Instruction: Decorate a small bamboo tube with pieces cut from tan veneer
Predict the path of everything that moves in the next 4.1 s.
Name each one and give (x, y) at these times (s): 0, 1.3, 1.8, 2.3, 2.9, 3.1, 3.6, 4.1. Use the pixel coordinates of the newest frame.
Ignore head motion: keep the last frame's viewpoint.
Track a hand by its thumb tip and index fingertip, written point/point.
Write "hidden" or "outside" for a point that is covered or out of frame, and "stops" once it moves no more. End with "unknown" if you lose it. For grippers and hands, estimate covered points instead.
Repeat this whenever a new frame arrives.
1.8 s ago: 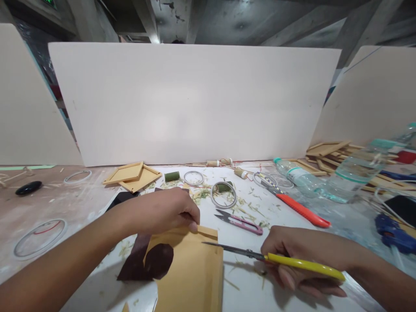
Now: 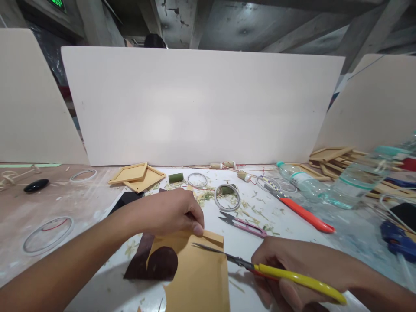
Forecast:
scissors with yellow and red handles: (265, 270) (250, 261) (244, 258) (244, 257) (246, 259) (243, 257) (243, 255) (244, 262)
tan veneer sheet with round cutouts: (196, 277) (201, 279) (204, 276) (204, 272) (208, 269) (206, 270) (206, 267) (207, 272)
tan veneer strip: (207, 239) (208, 242) (210, 241) (203, 237) (208, 240) (207, 241) (208, 239) (214, 245)
left hand: (202, 232)/(200, 238) (201, 235)/(203, 242) (202, 235)/(203, 241) (194, 235)/(195, 239) (184, 232)/(186, 238) (184, 232)/(187, 237) (188, 232)/(188, 239) (193, 235)/(191, 242)
right hand: (284, 311)/(272, 307) (256, 295)/(262, 295) (250, 291)/(253, 290) (243, 286)/(256, 282) (257, 296)/(248, 289) (252, 294)/(244, 290) (245, 289)/(249, 285) (253, 298)/(242, 295)

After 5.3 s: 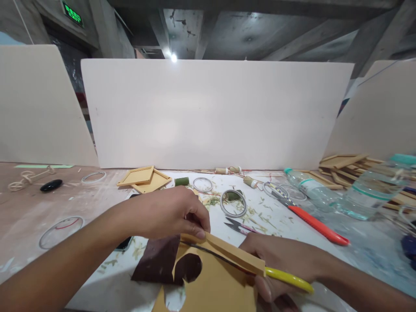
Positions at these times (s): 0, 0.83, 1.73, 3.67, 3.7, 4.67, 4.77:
scissors with yellow and red handles: (260, 270) (261, 268) (272, 194) (298, 207) stops
tan veneer sheet with round cutouts: (214, 283) (213, 274) (222, 280) stops
tan veneer strip: (228, 250) (232, 257) (201, 195) (222, 224) (222, 223) (225, 232) (224, 232)
left hand: (207, 238)/(207, 243) (205, 237)/(212, 250) (195, 195)/(192, 197) (210, 209)/(207, 231) (209, 209)/(206, 230) unknown
right hand: (259, 308)/(257, 298) (252, 285)/(252, 293) (273, 201)/(273, 196) (241, 218)/(242, 229) (241, 217)/(243, 228) (247, 236)/(249, 249) (247, 234)/(249, 247)

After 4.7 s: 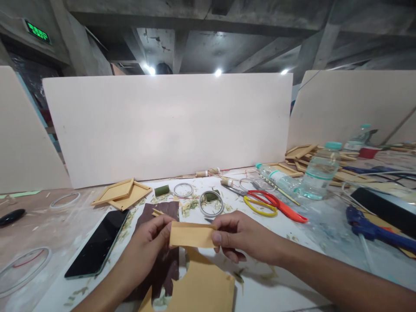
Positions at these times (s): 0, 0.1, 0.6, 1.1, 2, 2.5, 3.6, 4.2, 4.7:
tan veneer strip: (193, 235) (194, 236) (195, 238) (197, 242) (194, 240) (201, 243) (196, 232) (200, 233) (205, 243)
right hand: (210, 235)/(217, 247) (210, 233)/(217, 246) (208, 241)/(213, 255) (207, 250)/(213, 254) (211, 259)/(218, 262) (210, 254)/(216, 263) (205, 240)/(206, 238) (212, 233)/(214, 240) (215, 214)/(216, 219)

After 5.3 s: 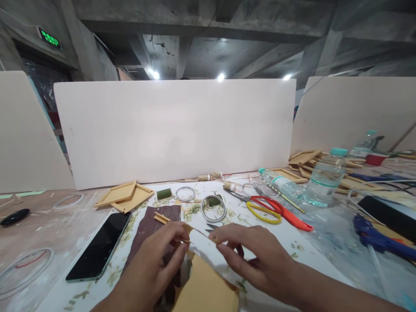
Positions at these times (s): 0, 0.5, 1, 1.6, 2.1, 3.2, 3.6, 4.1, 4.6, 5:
tan veneer strip: (198, 231) (200, 239) (201, 253) (206, 249) (204, 250) (197, 247) (199, 267) (200, 248) (197, 230) (197, 240)
left hand: (187, 242)/(190, 249) (187, 242)/(191, 229) (195, 254)/(198, 249) (200, 248)/(199, 257) (199, 247)/(197, 252) (197, 252)/(202, 243) (203, 272)/(201, 268) (198, 250)/(196, 236) (183, 227)/(179, 225) (177, 223)/(176, 232)
right hand: (222, 248)/(214, 245) (220, 255)/(216, 251) (205, 268)/(199, 247) (208, 256)/(206, 246) (210, 256)/(213, 245) (213, 260)/(207, 246) (210, 263)/(205, 259) (210, 253)/(210, 249) (215, 234)/(218, 238) (212, 248)/(216, 254)

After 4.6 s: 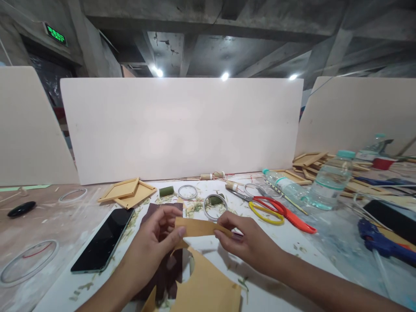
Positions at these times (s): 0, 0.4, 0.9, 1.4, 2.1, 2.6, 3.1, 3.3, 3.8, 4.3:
tan veneer sheet with round cutouts: (207, 286) (207, 286) (207, 286) (207, 286) (207, 286) (207, 286) (207, 286) (207, 286) (201, 289) (207, 193)
tan veneer strip: (200, 228) (200, 237) (200, 235) (185, 214) (200, 240) (198, 229) (198, 225) (197, 224) (211, 197) (232, 170)
left hand: (186, 224)/(182, 222) (180, 220)/(179, 228) (182, 228)/(188, 217) (177, 222)/(183, 230) (187, 234)/(186, 240) (179, 216)/(181, 229) (177, 216)/(177, 226) (176, 215)/(176, 223) (195, 230)/(190, 243) (196, 169)/(193, 166)
right hand: (218, 232)/(221, 236) (215, 246)/(219, 252) (213, 235)/(216, 239) (224, 230)/(227, 231) (216, 241)/(214, 226) (215, 223)/(218, 231) (218, 223)/(223, 235) (217, 223)/(222, 234) (226, 198)/(232, 210) (244, 177)/(240, 178)

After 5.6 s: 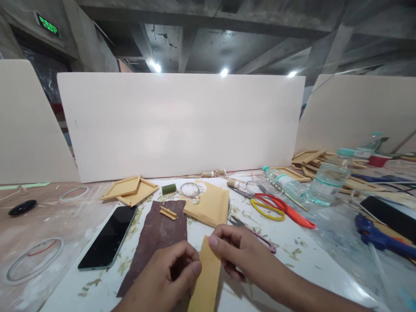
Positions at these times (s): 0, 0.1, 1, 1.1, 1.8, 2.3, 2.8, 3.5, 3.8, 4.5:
tan veneer strip: (207, 276) (210, 273) (214, 273) (214, 273) (215, 276) (218, 279) (218, 278) (219, 283) (218, 282) (221, 285)
left hand: (204, 262)/(200, 271) (208, 264)/(202, 272) (200, 264)/(197, 277) (198, 262)/(194, 273) (201, 260)/(203, 266) (201, 262)/(205, 270) (204, 261)/(204, 271) (196, 252)/(195, 262) (204, 260)/(204, 269) (192, 251)/(193, 257)
right hand: (205, 239)/(213, 254) (202, 251)/(204, 256) (202, 269)/(197, 270) (201, 272)/(196, 270) (200, 263)/(199, 266) (204, 258)/(204, 267) (203, 257)/(204, 266) (203, 264)/(204, 271) (203, 262)/(203, 269) (205, 275)/(198, 275)

